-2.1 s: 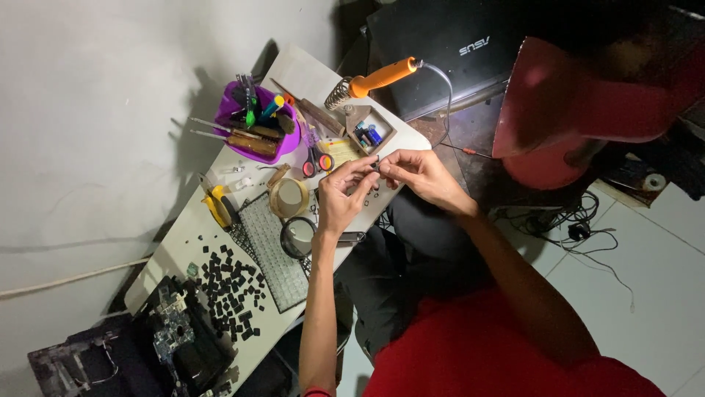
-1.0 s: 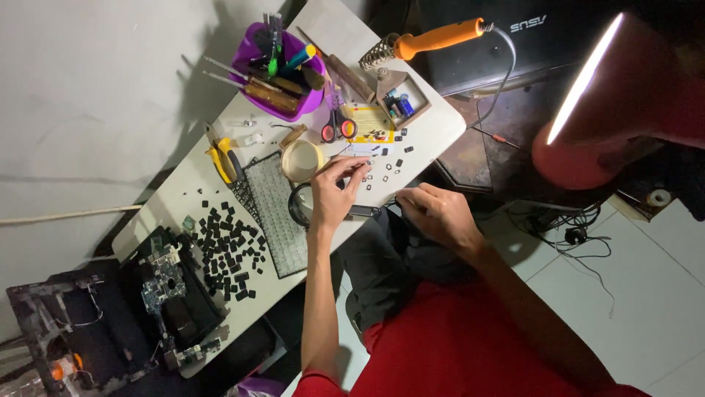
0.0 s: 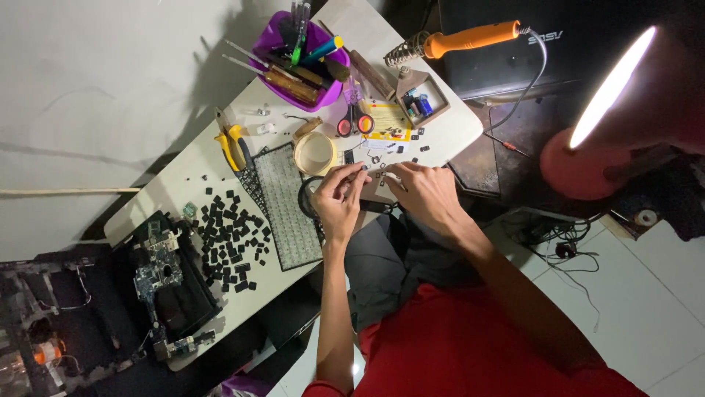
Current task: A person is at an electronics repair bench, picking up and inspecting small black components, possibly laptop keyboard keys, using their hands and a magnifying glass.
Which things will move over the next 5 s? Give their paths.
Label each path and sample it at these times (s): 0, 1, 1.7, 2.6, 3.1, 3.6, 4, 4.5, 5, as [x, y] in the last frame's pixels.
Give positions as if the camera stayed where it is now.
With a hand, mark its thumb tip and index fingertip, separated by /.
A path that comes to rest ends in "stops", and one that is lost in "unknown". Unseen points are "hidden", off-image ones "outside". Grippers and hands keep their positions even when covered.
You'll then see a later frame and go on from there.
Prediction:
small black keycap: [365, 168] [372, 163] [439, 128] [437, 128] [436, 131] [435, 132] [435, 131] [436, 128] [414, 136]
left hand: [363, 171]/[362, 162] [369, 169]/[367, 160] [439, 135]/[441, 122] [437, 134]/[437, 122] [436, 137]/[437, 126] [436, 138]/[437, 127] [437, 136]/[437, 126] [436, 134]/[438, 123] [416, 145]/[417, 133]
right hand: [387, 175]/[387, 173] [391, 168]/[392, 164] [449, 130]/[450, 122] [449, 133]/[449, 124] [448, 136]/[447, 126] [449, 134]/[448, 121] [452, 134]/[448, 124] [451, 133]/[447, 126] [457, 145]/[455, 137]

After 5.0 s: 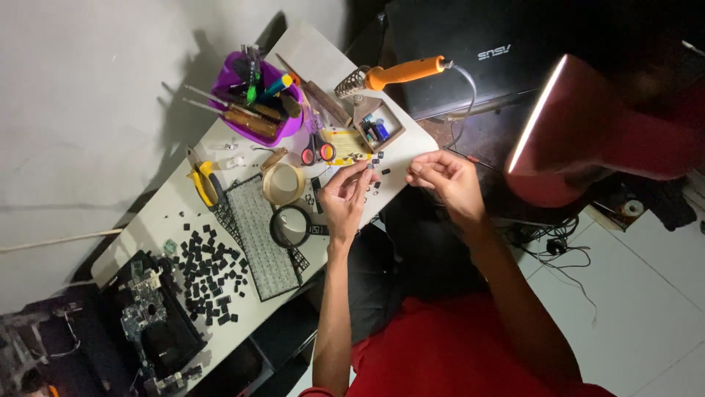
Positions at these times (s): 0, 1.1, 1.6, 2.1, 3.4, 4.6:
small black keycap: [369, 164] [390, 170] [394, 169] [398, 165] [396, 167] [392, 166]
left hand: [372, 172]/[371, 160] [388, 176]/[388, 166] [394, 175]/[395, 164] [395, 171]/[398, 160] [390, 172]/[393, 163] [387, 171]/[391, 161]
right hand: [414, 167]/[413, 159] [408, 176]/[405, 169] [409, 173]/[409, 167] [411, 171]/[408, 165] [409, 169]/[402, 168] [407, 167]/[400, 166]

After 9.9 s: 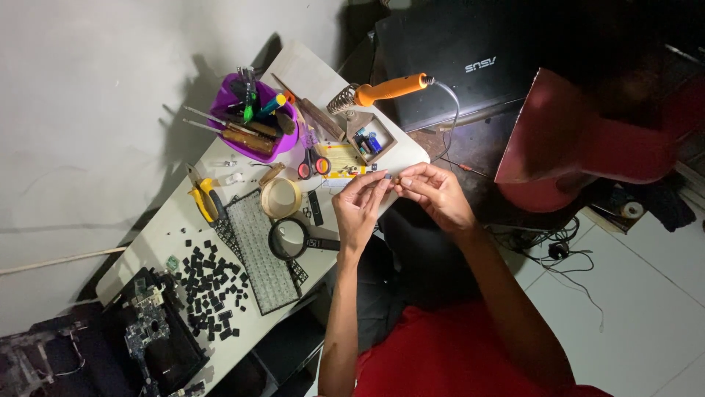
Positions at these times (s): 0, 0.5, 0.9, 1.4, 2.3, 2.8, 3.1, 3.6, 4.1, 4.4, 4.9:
small black keycap: [389, 175] [391, 175] [395, 172] [400, 171] [412, 165] [414, 165] [415, 167] [412, 172] [410, 179] stops
left hand: [387, 181]/[388, 171] [386, 182]/[388, 172] [391, 178]/[392, 168] [397, 178]/[398, 168] [412, 170]/[413, 161] [413, 169]/[413, 161] [413, 171]/[414, 163] [411, 175]/[411, 167] [409, 181]/[409, 172] stops
right hand: [405, 180]/[400, 173] [403, 181]/[400, 172] [407, 179]/[406, 168] [412, 178]/[408, 168] [431, 169]/[426, 158] [434, 164]/[428, 152] [437, 162]/[429, 152] [437, 158]/[428, 153] [424, 169]/[419, 161] [423, 174]/[420, 166] [442, 195]/[441, 194]

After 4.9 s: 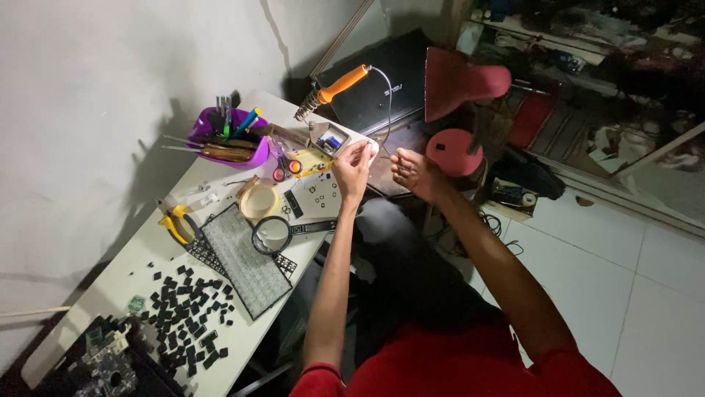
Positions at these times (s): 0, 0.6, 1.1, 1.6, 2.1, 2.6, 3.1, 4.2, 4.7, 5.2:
small black keycap: [370, 144] [372, 144] [372, 144] [371, 143] [369, 142] [368, 143] [364, 142] [352, 128] stops
left hand: [371, 145]/[368, 140] [371, 146]/[369, 141] [373, 147]/[370, 142] [373, 147]/[370, 141] [369, 146]/[367, 139] [367, 146]/[366, 141] [365, 143]/[364, 140] [352, 129]/[350, 125] [358, 130]/[355, 123] [357, 128]/[354, 121]
right hand: [396, 151]/[395, 153] [411, 169]/[412, 172] [420, 178]/[418, 180] [420, 174]/[417, 174] [414, 177]/[413, 177] [385, 145]/[383, 149] [379, 139]/[377, 140] [362, 121]/[359, 122] stops

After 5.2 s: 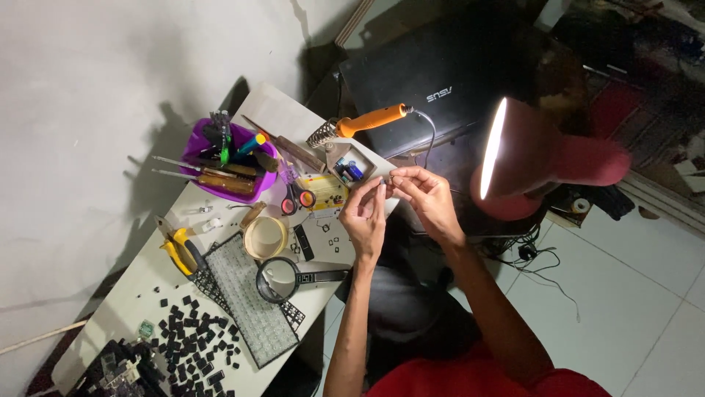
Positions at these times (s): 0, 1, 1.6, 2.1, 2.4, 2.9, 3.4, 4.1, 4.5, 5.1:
small black keycap: [384, 180] [384, 182] [366, 195] [369, 200] [363, 208] [368, 199] [371, 193] stops
tiny plastic key hinge clip: [391, 178] [391, 179] hidden hidden hidden [373, 196] [376, 194] [378, 193] stops
left hand: [386, 186]/[383, 175] [385, 187]/[382, 177] [366, 197]/[364, 189] [369, 205]/[367, 197] [357, 208]/[356, 203] [370, 202]/[366, 197] [373, 197]/[367, 192] [371, 196]/[370, 194] stops
right hand: [393, 178]/[391, 170] [396, 178]/[389, 170] [385, 188]/[383, 181] [382, 192]/[375, 186] [379, 196]/[373, 192] [369, 203]/[366, 194] [376, 200]/[374, 190] [380, 196]/[379, 187] [384, 197]/[385, 183] [386, 196]/[390, 181]

